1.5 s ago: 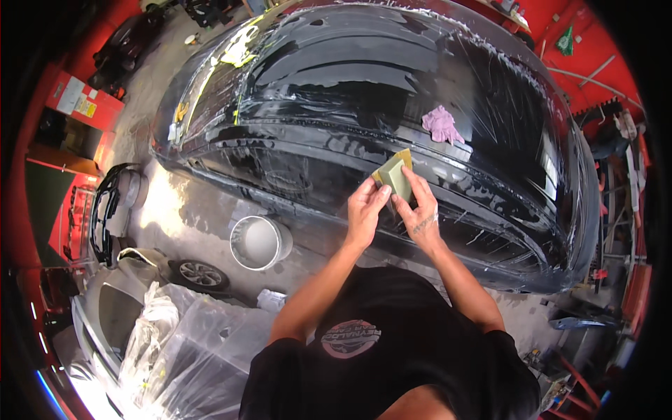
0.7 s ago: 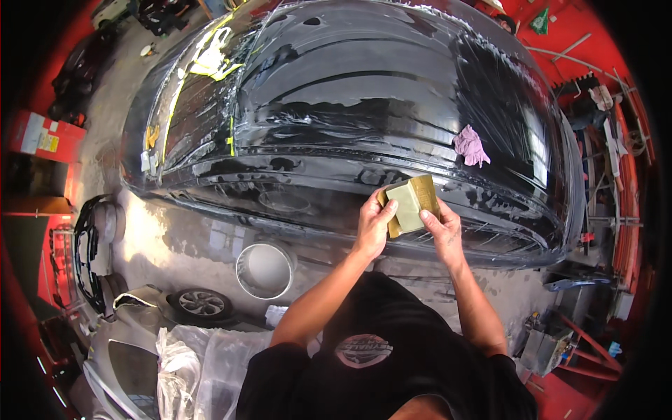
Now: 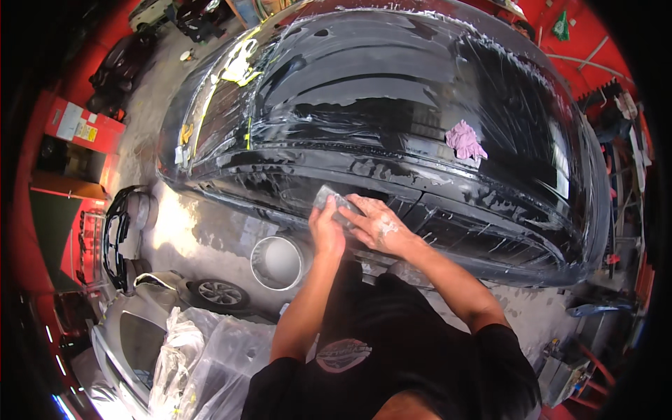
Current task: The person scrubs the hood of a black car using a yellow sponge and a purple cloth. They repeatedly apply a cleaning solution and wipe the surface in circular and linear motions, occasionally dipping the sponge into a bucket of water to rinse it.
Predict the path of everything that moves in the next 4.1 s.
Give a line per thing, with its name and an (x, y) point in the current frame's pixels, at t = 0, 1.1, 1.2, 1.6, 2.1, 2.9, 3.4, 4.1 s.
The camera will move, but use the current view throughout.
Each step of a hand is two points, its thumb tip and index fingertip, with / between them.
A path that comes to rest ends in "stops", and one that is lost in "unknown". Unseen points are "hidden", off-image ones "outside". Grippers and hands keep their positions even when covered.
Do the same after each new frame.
yellow-green sponge block with sandpaper: (332, 203) (277, 166) (275, 164) (271, 156) (274, 161) (265, 243) (279, 278) (279, 271)
purple cloth: (464, 141) (468, 139) (465, 139) (463, 133) (464, 136) (466, 130) (470, 127) (476, 129)
left hand: (330, 197)/(330, 193) (283, 172)/(268, 158) (281, 170)/(267, 156) (279, 161)/(264, 148) (281, 167)/(266, 154) (270, 246)/(259, 238) (285, 279)/(283, 277) (285, 272)/(283, 270)
right hand: (356, 228)/(346, 204) (463, 144)/(475, 133) (460, 142)/(471, 130) (462, 134)/(473, 125) (458, 142)/(471, 131) (462, 131)/(472, 121) (466, 129)/(474, 119) (474, 134)/(477, 126)

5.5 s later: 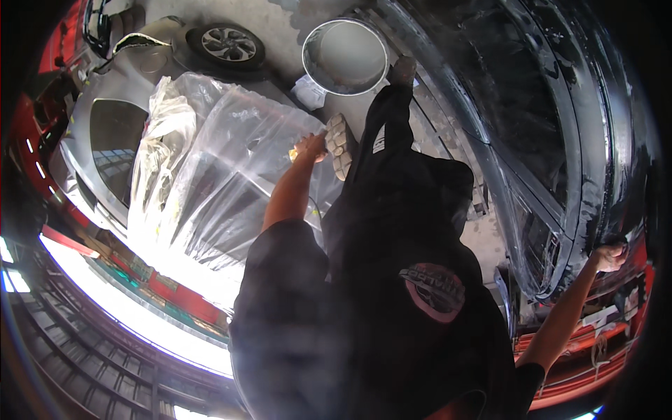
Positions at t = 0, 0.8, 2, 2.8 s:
yellow-green sponge block with sandpaper: (297, 153) (309, 169) hidden (314, 163)
left hand: (323, 152)/(324, 135) (329, 162)/(336, 145) (341, 163)/(342, 146) (340, 153)/(342, 136)

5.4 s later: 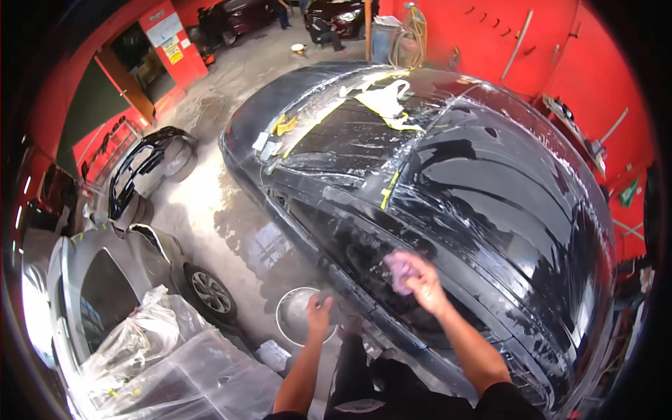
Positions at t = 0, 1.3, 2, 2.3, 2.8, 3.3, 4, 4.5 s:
yellow-green sponge block with sandpaper: (322, 299) (418, 166) (441, 209) (464, 238) (474, 239) (470, 239) (465, 238) (425, 219)
purple cloth: (400, 271) (498, 226) (508, 222) (512, 232) (512, 232) (506, 225) (389, 202) (367, 198)
left hand: (331, 299)/(321, 292) (421, 184)/(424, 171) (445, 216)/(441, 196) (469, 233)/(463, 220) (474, 243)/(470, 240) (502, 239)/(513, 230) (394, 209)/(388, 197) (372, 201)/(363, 194)
right hand: (409, 280)/(400, 255) (494, 241)/(497, 220) (500, 236)/(506, 216) (463, 260)/(476, 246) (475, 261)/(487, 242) (471, 264)/(473, 243) (474, 257)/(462, 233) (437, 232)/(420, 215)

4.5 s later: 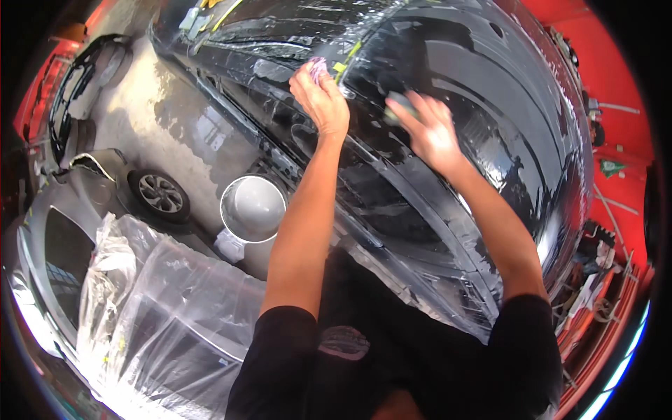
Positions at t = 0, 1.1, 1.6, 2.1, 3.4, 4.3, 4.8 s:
yellow-green sponge block with sandpaper: (398, 107) (401, 72) (385, 26) (389, 19) (477, 144) (453, 129) (450, 75)
purple cloth: (317, 69) (335, 64) (337, 64) (338, 64) (330, 63) (362, 69) (363, 71)
left hand: (324, 74)/(312, 63) (347, 72)/(335, 54) (349, 74)/(337, 55) (347, 74)/(338, 54) (340, 74)/(333, 57) (366, 81)/(366, 64) (370, 87)/(371, 70)
right hand: (411, 127)/(391, 102) (419, 85)/(392, 64) (398, 39)/(379, 21) (399, 31)/(381, 12) (483, 159)/(471, 136) (456, 151)/(450, 126) (452, 93)/(447, 69)

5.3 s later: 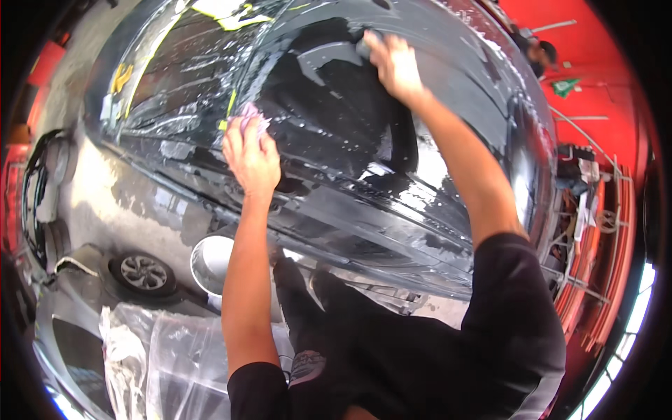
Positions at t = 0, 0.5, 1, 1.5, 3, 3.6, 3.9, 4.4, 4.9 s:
yellow-green sponge block with sandpaper: (366, 45) (408, 58) (424, 46) (447, 52) (454, 61) (423, 76) (457, 132) (461, 149) (448, 159)
purple cloth: (252, 119) (252, 121) (256, 121) (256, 121) (313, 101) (372, 94) (372, 94) (355, 100) (341, 103)
left hand: (262, 135)/(257, 117) (261, 136)/(256, 119) (262, 139)/(259, 122) (263, 138)/(261, 121) (315, 120)/(320, 102) (421, 375)/(490, 292) (464, 337)/(506, 291) (354, 124)/(352, 91) (341, 118)/(335, 95)
right hand: (376, 58)/(367, 37) (419, 72)/(413, 47) (431, 63)/(426, 39) (449, 68)/(447, 46) (456, 73)/(455, 51) (428, 89)/(426, 70) (459, 146)/(462, 123) (464, 163)/(463, 139) (448, 176)/(445, 152)

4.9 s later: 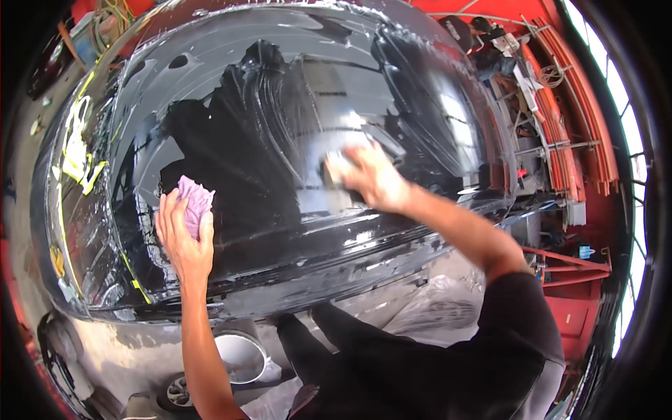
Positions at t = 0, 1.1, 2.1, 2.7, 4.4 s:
yellow-green sponge block with sandpaper: (336, 168) (338, 135) (372, 186) (375, 144) (342, 86)
purple cloth: (194, 203) (192, 201) (183, 204) (178, 206) (193, 188)
left hand: (206, 214)/(185, 199) (199, 215)/(185, 195) (189, 213)/(173, 194) (182, 216)/(169, 197) (199, 198)/(183, 181)
right hand: (350, 182)/(326, 165) (358, 143)/(334, 127) (384, 197)/(363, 186) (382, 161)/(368, 142) (348, 97)/(335, 78)

